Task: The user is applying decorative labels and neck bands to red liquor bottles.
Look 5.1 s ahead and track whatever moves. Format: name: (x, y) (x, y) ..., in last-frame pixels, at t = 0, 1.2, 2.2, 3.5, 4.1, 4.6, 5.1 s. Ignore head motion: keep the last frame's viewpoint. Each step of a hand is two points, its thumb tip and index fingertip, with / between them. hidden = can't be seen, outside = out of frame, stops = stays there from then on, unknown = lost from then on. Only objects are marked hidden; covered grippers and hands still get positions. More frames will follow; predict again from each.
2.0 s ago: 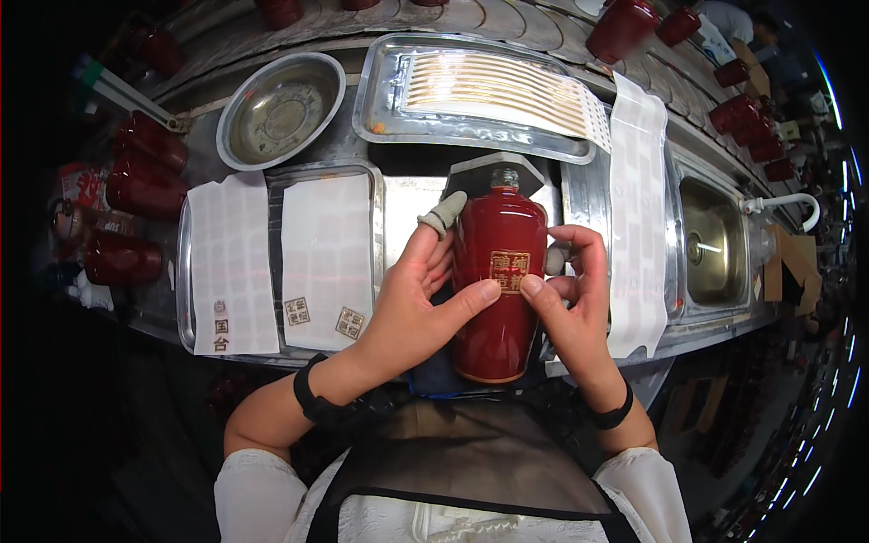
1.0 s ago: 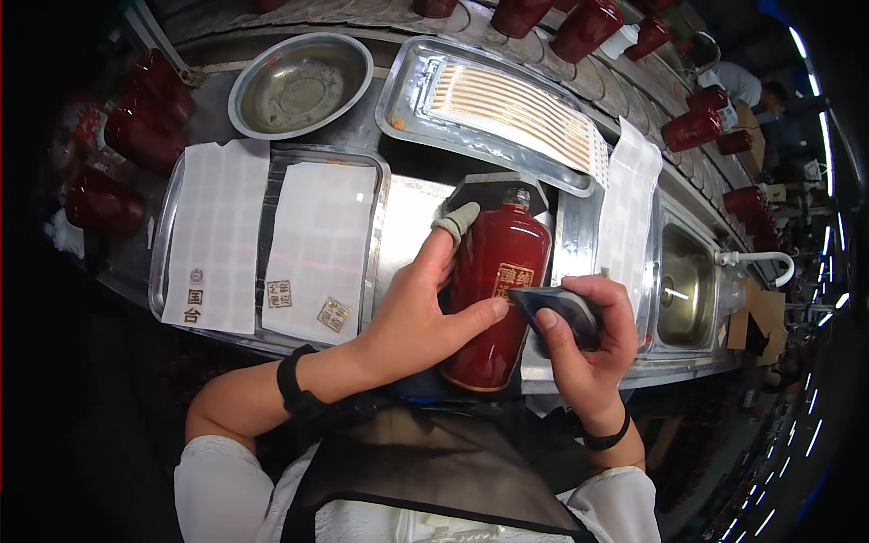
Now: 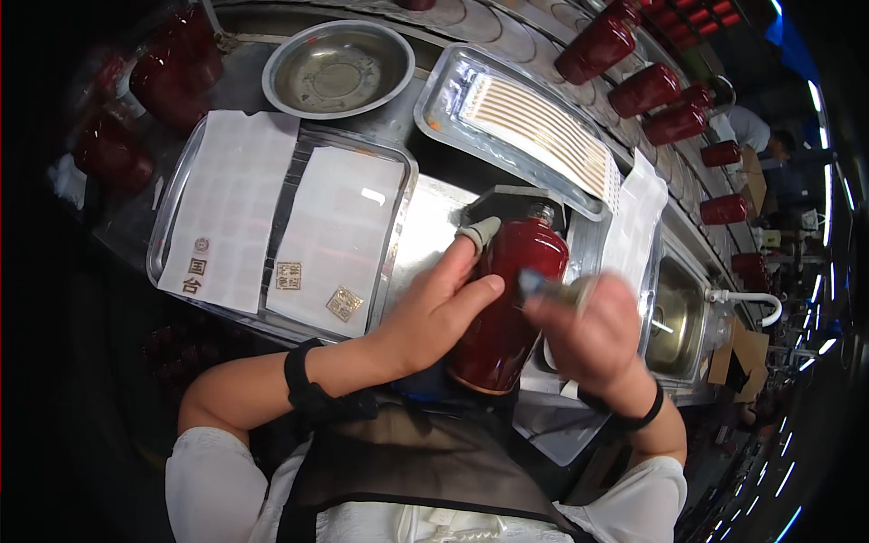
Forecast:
red liquor bottle: (506, 304) (507, 312) (512, 313) (228, 495) hidden hidden hidden
red liquor bottle: (113, 153) (113, 153) (113, 153) (113, 153) (113, 153) (113, 153) (91, 181)
dark blue squeegee: (546, 288) (560, 301) (599, 278) hidden hidden hidden hidden
left hand: (493, 281)/(496, 226) (500, 299)/(517, 251) (487, 248)/(495, 238) (208, 488)/(193, 487) (244, 375)/(243, 371) (164, 350)/(166, 351) (80, 157)/(52, 169)
right hand: (547, 306)/(540, 295) (548, 306)/(568, 288) (584, 274)/(599, 262) (404, 447)/(352, 394) (556, 417)/(601, 351) (535, 420)/(576, 355) (536, 395)/(572, 333)

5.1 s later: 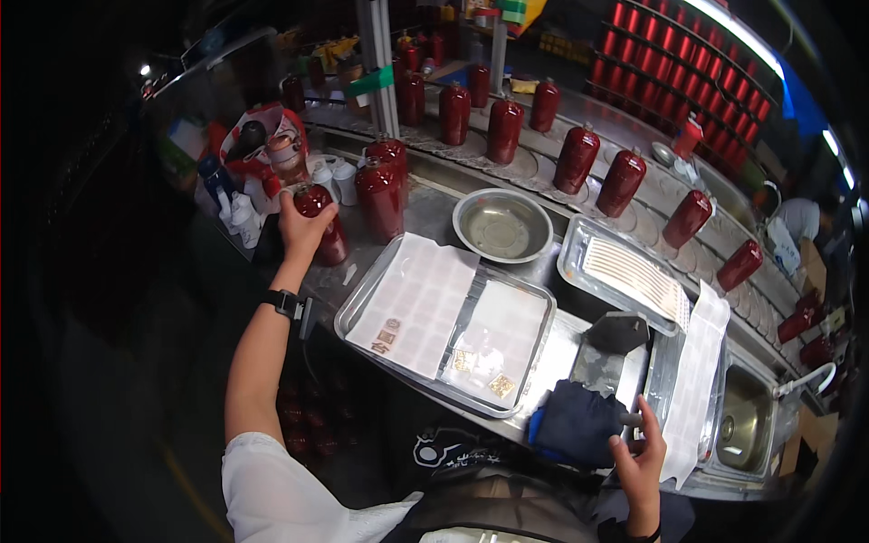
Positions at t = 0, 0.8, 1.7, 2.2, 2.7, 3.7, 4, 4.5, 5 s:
red liquor bottle: (320, 224) (474, 314) (602, 387) stops
red liquor bottle: hidden (500, 121) (500, 121) (500, 121) (588, 152) (387, 237) (318, 222) (320, 221) (324, 210)
red liquor bottle: (454, 114) (454, 114) (454, 114) (454, 114) (454, 114) (666, 196) (683, 208) (696, 210) (548, 292)
left hand: (335, 204)/(300, 192) (492, 280)/(477, 250) (636, 378)/(612, 337) (578, 161)/(546, 143) (586, 128)/(553, 113) (366, 186)/(366, 184) (311, 183)/(304, 185) (317, 182)/(293, 185) (566, 342)/(537, 224)
right hand: (614, 443)/(642, 399) (586, 434)/(627, 384) (583, 446)/(635, 394) (647, 416)/(666, 385) (692, 364)/(706, 337) (675, 188)/(686, 167) (701, 197)/(707, 198) (730, 184)/(734, 193) (564, 269)/(576, 252)

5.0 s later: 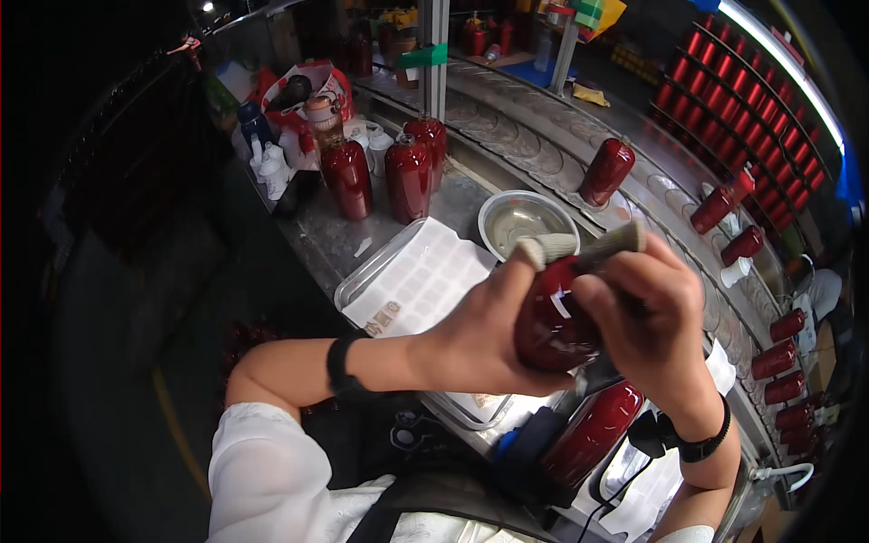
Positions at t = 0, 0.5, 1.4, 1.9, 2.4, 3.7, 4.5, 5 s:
red liquor bottle: (558, 315) (341, 211) stops
left hand: (564, 377)/(566, 234) (362, 207)/(319, 179) (438, 318)/(443, 298) (423, 368)/(426, 344) (420, 356)/(424, 335) (416, 359)/(421, 347) (407, 234)/(423, 211) (416, 225)/(430, 213)
right hand: (584, 294)/(602, 278) (689, 390)/(696, 367) (678, 462)/(682, 447) (670, 452)/(672, 440) (667, 452)/(669, 439) (663, 445)/(663, 435) (655, 447)/(657, 438) (652, 448)/(652, 440)

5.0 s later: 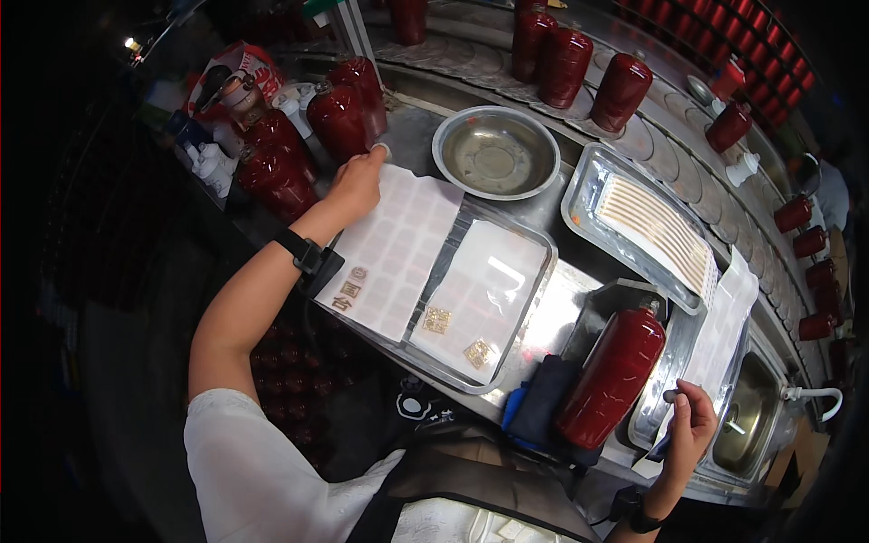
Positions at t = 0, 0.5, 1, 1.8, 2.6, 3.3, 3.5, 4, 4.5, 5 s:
dark blue squeegee: (660, 445) (659, 445) hidden hidden hidden (670, 441) (680, 435) (681, 416) (682, 393) (682, 364)
translucent white cover sheet: (391, 251) (391, 251) (391, 251) (393, 252) (394, 251) (397, 263) (379, 281) (290, 395) (590, 235) (678, 281)
gold 国台 decal label: (349, 289) (349, 289) (349, 289) (349, 289) (349, 289) (349, 289) (349, 289) (349, 289) (468, 237) (522, 246)
left hand: (369, 176)/(382, 158) (370, 167)/(380, 154) (374, 168)/(378, 153) (362, 168)/(375, 150) (367, 169)/(373, 153) (358, 216)/(375, 197) (336, 211)/(344, 181) (304, 150)/(300, 85) (487, 232)/(448, 128) (523, 231)/(530, 188)
right hand: (681, 398)/(681, 387) (679, 399)/(677, 389) (677, 394)/(677, 382) (677, 394)/(676, 381) (675, 394)/(676, 381) (690, 394)/(689, 382) (699, 383)/(701, 364) (520, 343)/(553, 231) (652, 206)/(628, 185) (715, 287)/(704, 263)

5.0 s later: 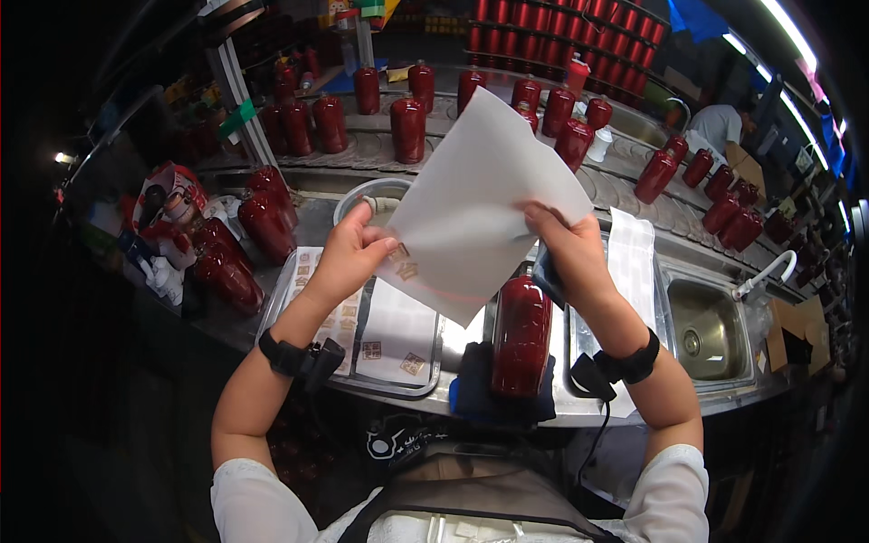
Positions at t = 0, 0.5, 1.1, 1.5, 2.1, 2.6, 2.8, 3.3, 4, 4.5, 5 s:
dark blue squeegee: (547, 276) (668, 337) hidden hidden hidden hidden hidden hidden (548, 351) stops
translucent white cover sheet: (478, 206) (617, 250) (673, 480) hidden hidden hidden hidden hidden hidden hidden hidden
gold 国台 decal label: (401, 259) (380, 276) (343, 308) (367, 308) (477, 369) (515, 328) (516, 331) (520, 340) stops
left hand: (394, 245)/(392, 217) (371, 262)/(369, 245) (352, 297)/(351, 277) (362, 301)/(363, 285) (486, 333)/(484, 295) (520, 304)/(510, 274) (517, 302)/(509, 268) (522, 334)/(497, 295) stops
right hand: (532, 207)/(517, 199) (673, 273)/(665, 274) (677, 503)/(672, 503) (710, 392)/(713, 381) (533, 413)/(536, 337) (527, 341)/(553, 302) (525, 337)/(553, 300) (528, 341)/(552, 302) (530, 317)/(550, 299) stops

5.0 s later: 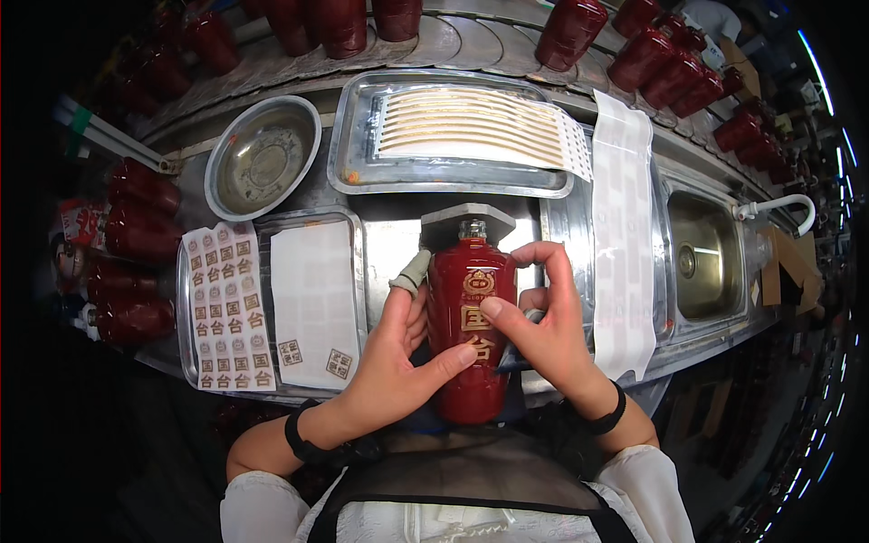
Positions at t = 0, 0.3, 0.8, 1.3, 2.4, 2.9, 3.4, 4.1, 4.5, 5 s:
left hand: (473, 352)/(426, 261) (472, 353)/(426, 261) (466, 340)/(427, 257) (464, 276)/(442, 250) (463, 278)/(447, 245) (467, 323)/(441, 271) (466, 321)/(443, 270) (466, 336)/(437, 272) (468, 343)/(437, 276) (462, 333)/(441, 275)
right hand: (486, 304)/(516, 262) (483, 286)/(511, 257) (490, 278)/(513, 255) (488, 269)/(508, 249) (489, 280)/(510, 248) (483, 342)/(518, 257) (484, 337)/(518, 255) (485, 338)/(519, 262) (479, 344)/(519, 262) (491, 335)/(517, 260)

